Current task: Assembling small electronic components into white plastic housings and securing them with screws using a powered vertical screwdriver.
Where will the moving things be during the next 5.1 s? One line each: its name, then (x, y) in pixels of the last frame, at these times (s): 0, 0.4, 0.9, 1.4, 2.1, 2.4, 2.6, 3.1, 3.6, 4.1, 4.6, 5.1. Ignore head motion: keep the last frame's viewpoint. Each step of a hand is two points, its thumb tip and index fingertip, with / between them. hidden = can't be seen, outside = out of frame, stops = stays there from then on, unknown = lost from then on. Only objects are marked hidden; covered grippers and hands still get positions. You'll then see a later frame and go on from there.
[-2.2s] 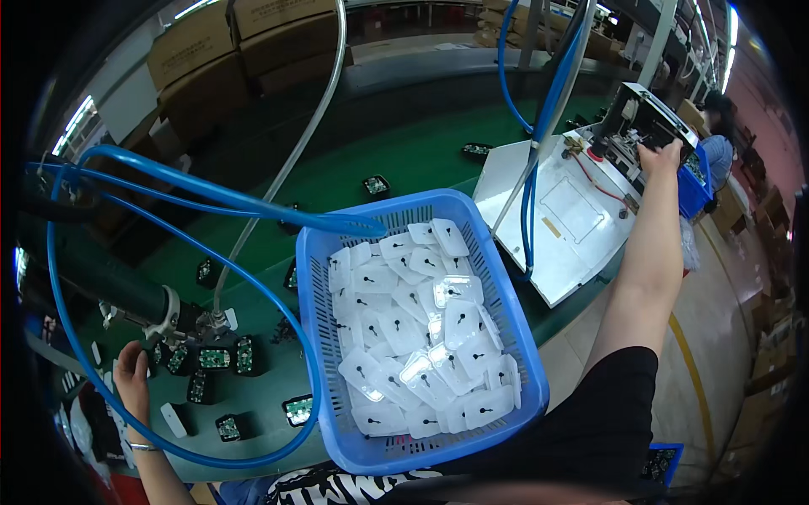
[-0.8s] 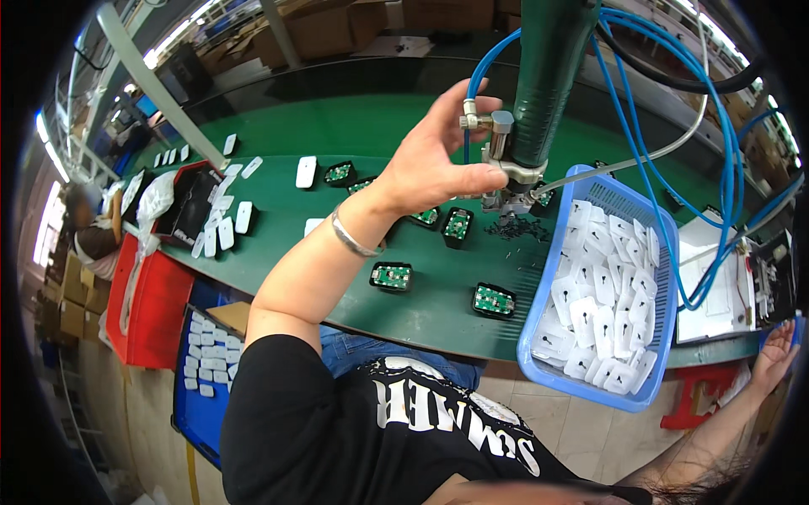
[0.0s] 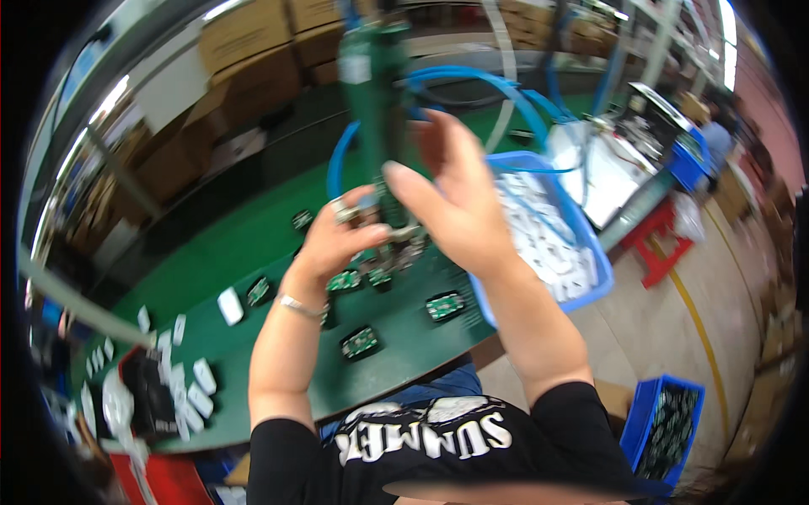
green powered screwdriver: (382, 133) (342, 134) (332, 137) (318, 147) (381, 153) (339, 140) (335, 148) (346, 150) (333, 152) (383, 143) (379, 143) (341, 148)
left hand: (392, 235)/(394, 196) (375, 242)/(373, 211) (363, 246)/(367, 209) (355, 252)/(355, 219) (369, 257)/(365, 211) (353, 268)/(355, 229) (352, 270)/(355, 232) (358, 275)/(360, 237) (359, 274)/(361, 237) (360, 280)/(357, 239) (343, 298)/(345, 258) (339, 291)/(342, 256)
right hand: (399, 189)/(427, 129) (326, 166)/(342, 151) (322, 172)/(336, 160) (310, 175)/(321, 156) (333, 179)/(326, 170) (318, 173)/(334, 153) (321, 179)/(339, 160) (328, 180)/(343, 157) (322, 182)/(338, 157) (338, 176)/(327, 165) (331, 180)/(318, 175) (317, 183)/(336, 164)

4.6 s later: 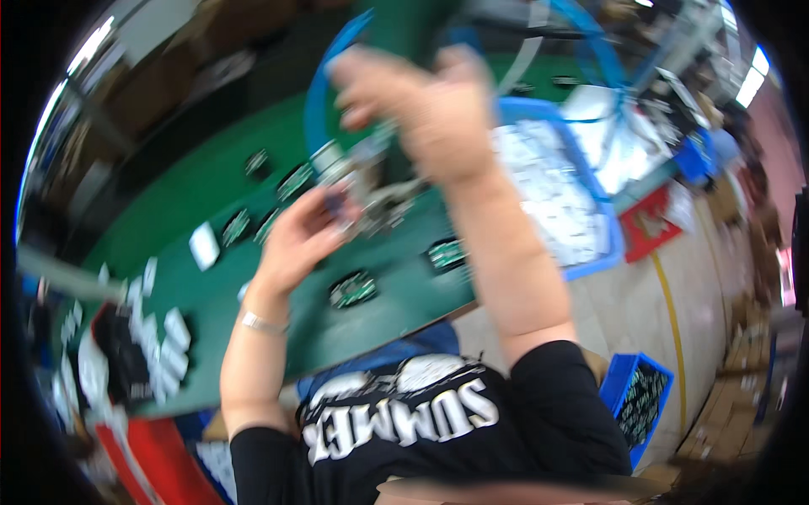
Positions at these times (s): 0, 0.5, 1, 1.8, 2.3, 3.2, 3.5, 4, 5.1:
green powered screwdriver: (402, 57) (368, 49) (401, 57) (425, 93) (415, 94) (419, 78) (391, 93) (397, 135) (397, 135)
black housing with green circuit board: (258, 164) (258, 164) (258, 164) (258, 164) (233, 170) (222, 329) (225, 327) (229, 318) (229, 318)
left hand: (348, 235)/(349, 185) (339, 226)/(344, 183) (345, 233)/(346, 189) (239, 193)/(223, 187) (261, 163)/(245, 161) (249, 334)/(221, 319) (245, 334)/(212, 319) (275, 334)/(254, 312) (348, 310)/(361, 281)
right hand: (365, 75)/(344, 68) (350, 72)/(373, 57) (364, 81)/(362, 70) (399, 51)/(395, 32) (413, 24)/(395, 15) (457, 23)/(407, 12) (377, 94)/(383, 41) (596, 219)/(600, 211) (500, 319)/(496, 309)

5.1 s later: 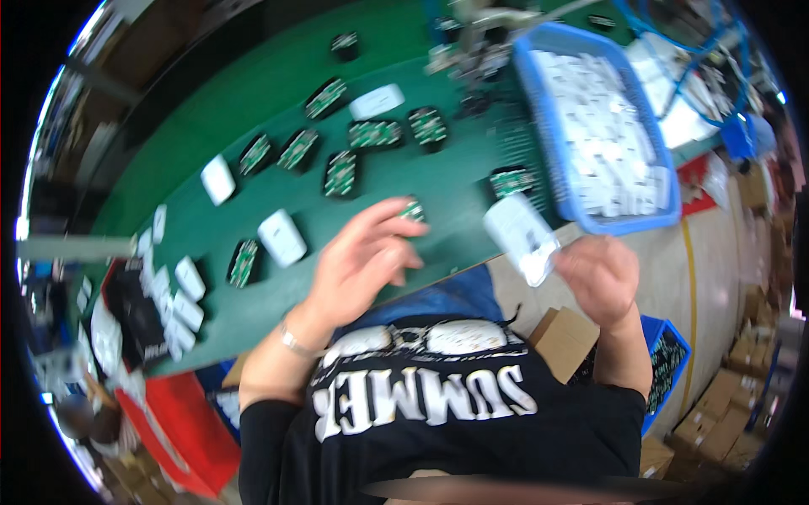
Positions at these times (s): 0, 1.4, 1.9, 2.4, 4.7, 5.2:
black housing with green circuit board: (244, 263) (244, 296) (322, 258) (338, 251) (378, 226) (365, 211)
white plastic cover: (522, 237) (345, 256) (361, 253) (364, 248) (385, 224) (371, 208)
left hand: (398, 248)/(411, 212) (254, 306)/(231, 267) (343, 274)/(322, 238) (359, 269)/(341, 238) (380, 225)/(380, 189) (369, 207)/(369, 176)
right hand: (572, 266)/(571, 255) (377, 185)/(319, 220) (381, 190)/(322, 227) (385, 196)/(327, 223) unknown

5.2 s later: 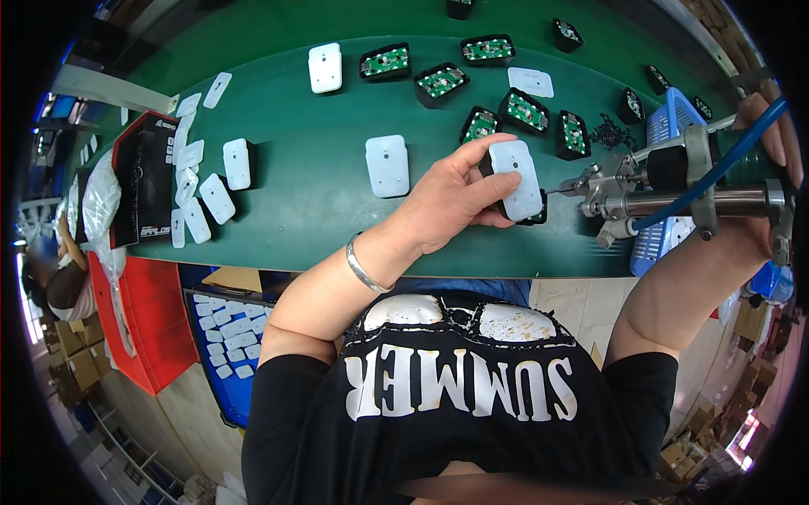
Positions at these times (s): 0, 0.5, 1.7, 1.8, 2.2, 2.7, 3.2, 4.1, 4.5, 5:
green powered screwdriver: hidden (752, 161) (768, 165) (767, 157) (762, 145) (750, 97) (763, 154) (759, 148) (731, 98) outside
black housing with green circuit board: (509, 179) (512, 181) (518, 200) (515, 202) (504, 204) (504, 201) (511, 211) (312, 185) (300, 186) (300, 186)
white plastic cover: (514, 179) (518, 180) (523, 201) (520, 202) (509, 204) (510, 202) (515, 212) (313, 181) (297, 185) (297, 185)
left hand: (521, 179)/(519, 145) (516, 187)/(516, 148) (524, 207)/(523, 163) (525, 207)/(522, 163) (508, 212)/(509, 167) (504, 205)/(504, 166) (519, 216)/(521, 171) (313, 184)/(307, 156) (290, 176)/(269, 147) unknown

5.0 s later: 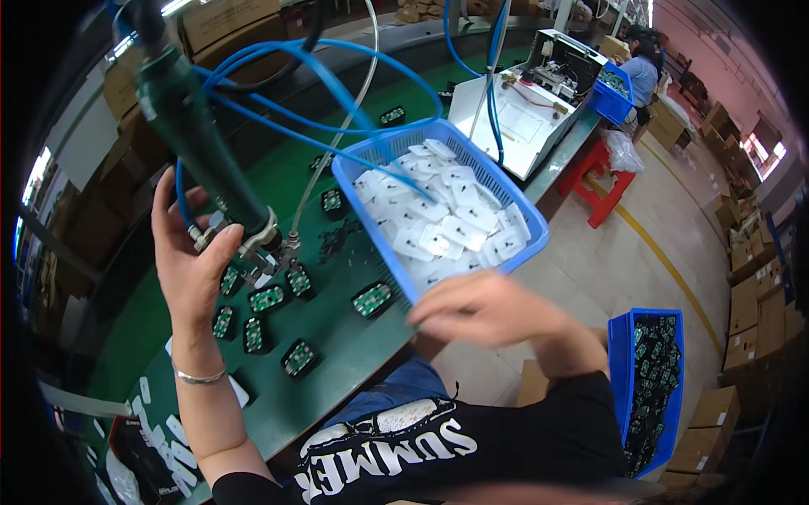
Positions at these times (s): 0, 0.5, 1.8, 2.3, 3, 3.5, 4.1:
green powered screwdriver: (205, 149) (177, 167) (229, 145) (283, 129) (300, 150) (270, 167) (225, 165)
left hand: (242, 226)/(188, 171) (222, 213)/(188, 197) (237, 187)/(209, 176) (292, 218)/(267, 192) (223, 416)/(205, 408) (225, 422)/(206, 411) (220, 425)/(209, 409)
right hand: (451, 314)/(436, 300) (608, 66)/(590, 72) unknown

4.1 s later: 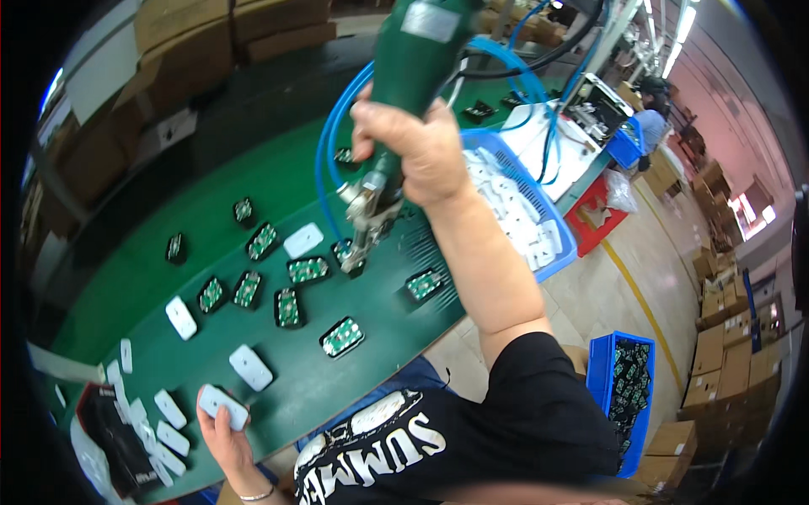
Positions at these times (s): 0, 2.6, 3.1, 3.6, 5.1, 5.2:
green powered screwdriver: (402, 107) hidden hidden (429, 175) (417, 200) (419, 191)
black housing with green circuit board: (224, 408) (320, 324) (324, 335) (317, 334) (245, 379) (229, 388)
white plastic cover: (222, 407) (321, 323) (324, 334) (317, 333) (244, 378) (227, 388)
left hand: (229, 407)/(213, 387) (323, 322)/(315, 304) (321, 332)/(317, 317) (317, 333)/(310, 314) (250, 380)/(231, 357) (235, 386)/(217, 368)

